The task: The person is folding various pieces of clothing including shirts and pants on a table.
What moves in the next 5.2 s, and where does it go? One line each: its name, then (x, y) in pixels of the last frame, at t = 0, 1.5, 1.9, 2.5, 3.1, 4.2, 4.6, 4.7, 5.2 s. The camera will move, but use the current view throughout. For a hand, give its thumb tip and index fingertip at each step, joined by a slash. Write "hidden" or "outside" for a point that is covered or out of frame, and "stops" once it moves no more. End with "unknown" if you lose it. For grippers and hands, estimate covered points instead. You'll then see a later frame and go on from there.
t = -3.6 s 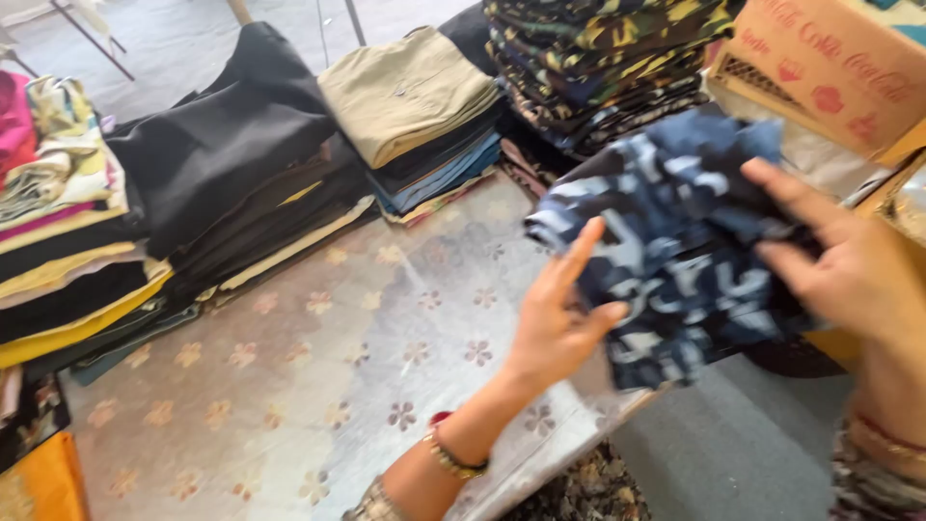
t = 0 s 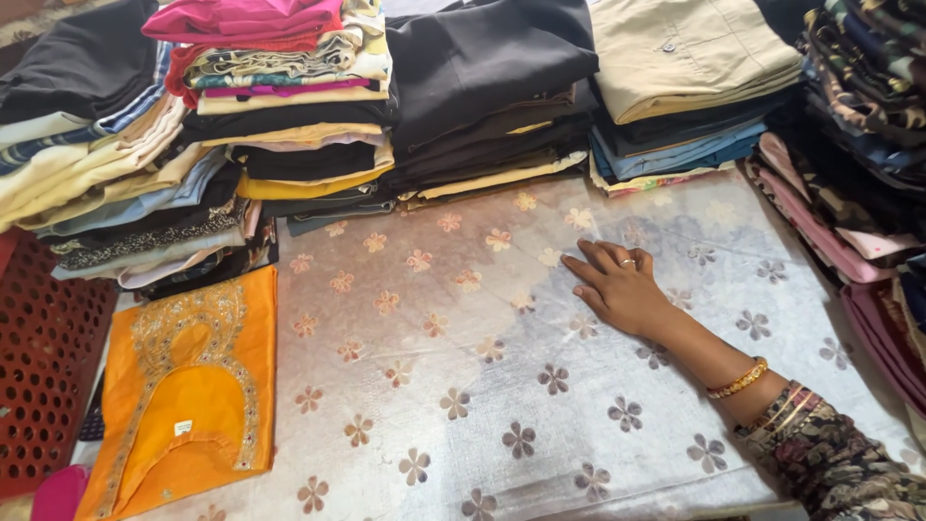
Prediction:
black and white striped shirt: hidden outside outside outside outside (535, 415) (537, 390) (552, 376) (567, 323)
right hand: (578, 291)/(567, 259) (583, 297)/(569, 266) (580, 297)/(567, 266) (582, 295)/(568, 265) (579, 292)/(563, 263) (578, 376)/(551, 287) (604, 352)/(594, 337) (629, 305)/(621, 288) (668, 224)/(663, 223)

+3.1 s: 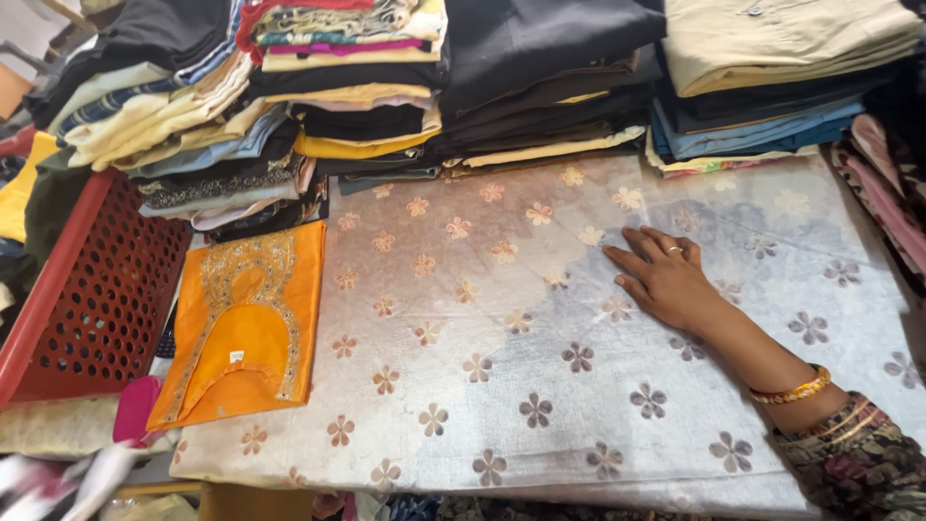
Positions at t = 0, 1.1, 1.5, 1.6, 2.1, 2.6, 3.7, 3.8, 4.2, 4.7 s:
black and white striped shirt: (65, 489) (558, 397) (564, 374) (581, 362) (604, 311) (591, 206) (579, 259) (581, 257) (578, 286) (583, 290)
left hand: (187, 482)/(202, 472) (582, 294)/(593, 284) (502, 284)/(502, 270) (481, 292)/(479, 281) (467, 236)/(479, 219) (428, 251)/(433, 229) (465, 360)/(456, 275) (460, 337)/(462, 280) (449, 335)/(462, 299) (487, 329)/(482, 322)
right hand: (621, 282)/(608, 250) (607, 365)/(591, 273) (639, 345)/(631, 329) (673, 301)/(667, 282) (729, 220)/(724, 217) (768, 229)/(773, 210) (717, 330)/(713, 258) (722, 322)/(716, 262) (739, 341)/(720, 312) (719, 316)/(732, 307)

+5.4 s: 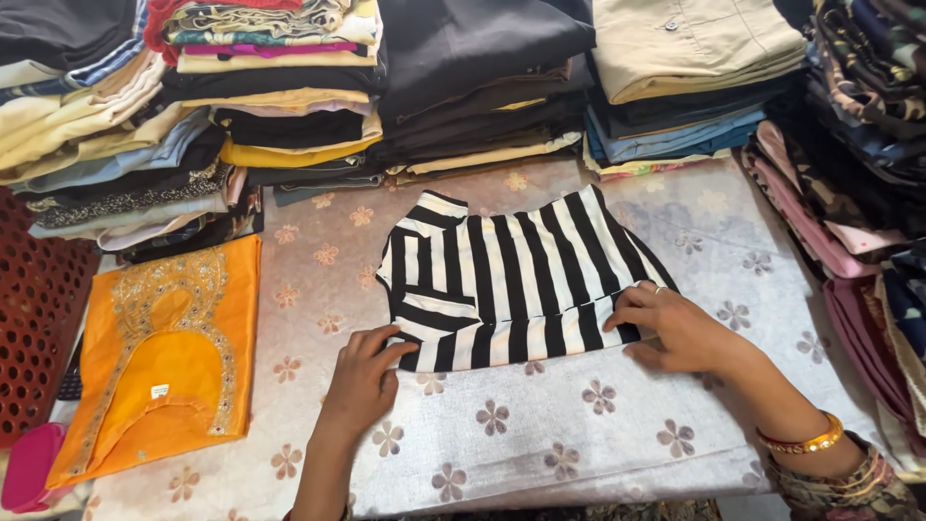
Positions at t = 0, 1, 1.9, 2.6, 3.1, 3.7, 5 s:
black and white striped shirt: (521, 284) (531, 310) (522, 300) (521, 315) (519, 281) (510, 287) (501, 287)
left hand: (393, 374)/(412, 349) (421, 258)/(386, 229) (393, 232)/(389, 227) (386, 290)/(377, 282) (387, 253)/(373, 239) (398, 256)/(398, 236) (391, 286)/(397, 266)
right hand: (624, 359)/(610, 329) (592, 224)/(592, 205) (612, 214)/(612, 203) (616, 243)/(624, 231) (622, 254)/(617, 232) (621, 253)/(611, 237) (607, 257)/(599, 245)

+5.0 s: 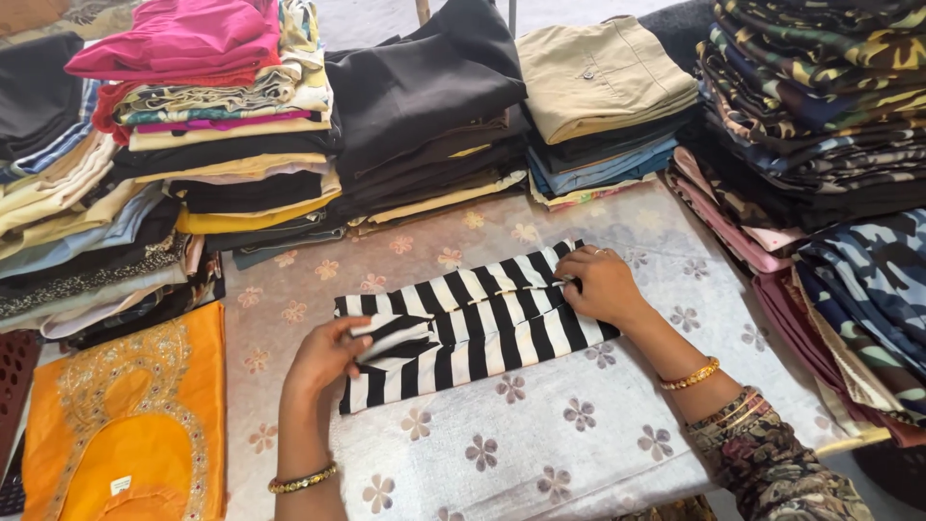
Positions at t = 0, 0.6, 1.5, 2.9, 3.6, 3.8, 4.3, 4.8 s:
black and white striped shirt: (475, 324) (482, 319) (481, 319) (482, 324) (477, 331) (466, 334) (425, 347) (407, 353)
left hand: (365, 337)/(369, 316) (428, 323)/(413, 284) (360, 307)/(346, 298) (553, 351)/(565, 331) (612, 339)/(628, 327) (581, 334)/(594, 331) (413, 382)/(408, 370) (367, 395)/(333, 381)
right hand: (570, 284)/(561, 273) (561, 264)/(565, 230) (573, 244)/(574, 218) (574, 262)/(578, 240) (579, 258)/(577, 238) (578, 259)/(562, 257) (411, 288)/(400, 280) (361, 316)/(347, 303)

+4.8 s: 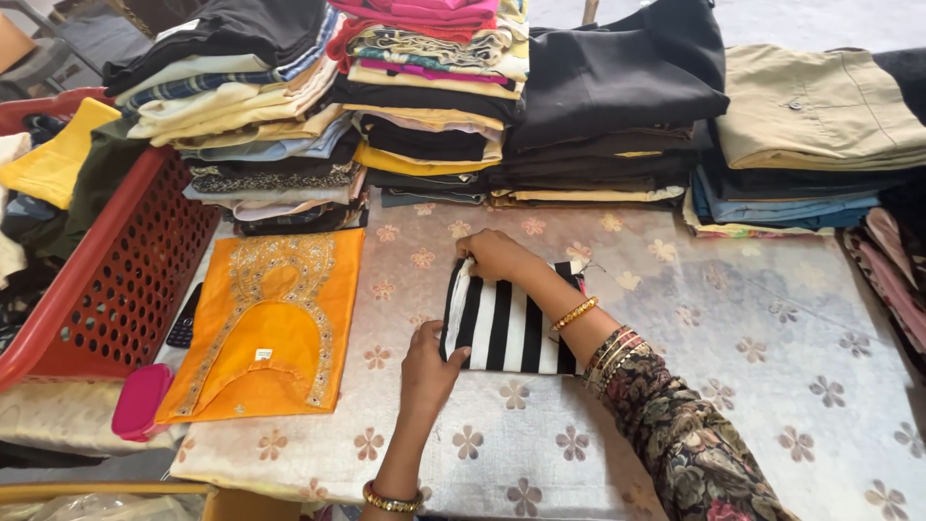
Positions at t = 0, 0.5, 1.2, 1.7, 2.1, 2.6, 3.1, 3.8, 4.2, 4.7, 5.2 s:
black and white striped shirt: (514, 321) (569, 323) (633, 325) (635, 356) (633, 349) (630, 348) (624, 347) (617, 343) (623, 335) (617, 334) (626, 348)
left hand: (466, 347)/(439, 325) (501, 332)/(493, 321) (542, 358)/(562, 346) (577, 269)/(561, 254) (587, 273)/(560, 245) (581, 286)/(572, 237) (625, 324)/(617, 277) (637, 337)/(638, 286) (562, 386)/(587, 361) (567, 406)/(571, 380) (624, 318)/(622, 278)
right hand: (474, 274)/(464, 258) (647, 287)/(624, 256) (711, 387)/(693, 366) (686, 275)/(691, 270) (675, 284)/(674, 266) (667, 289)/(666, 270) (626, 313)/(631, 266) (687, 284)/(695, 257) (701, 390)/(681, 365) (694, 416)/(689, 395) (615, 336)/(626, 287)

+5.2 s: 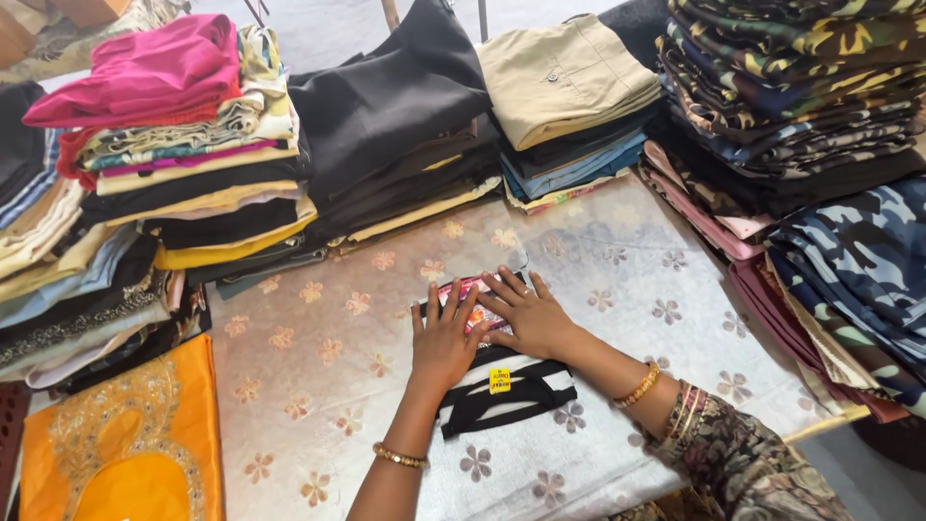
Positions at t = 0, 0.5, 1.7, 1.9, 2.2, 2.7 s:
black and white striped shirt: (492, 355) (492, 355) (482, 337) (478, 355) (396, 391) (100, 426)
left hand: (487, 320)/(473, 284) (441, 322)/(398, 290) (459, 377)/(443, 324) (445, 392)/(428, 332) (356, 426)/(337, 355) (77, 480)/(44, 423)
right hand: (485, 341)/(480, 290) (520, 316)/(525, 262) (535, 373)/(501, 310) (535, 391)/(499, 317) (455, 415)/(418, 337) (181, 446)/(152, 375)

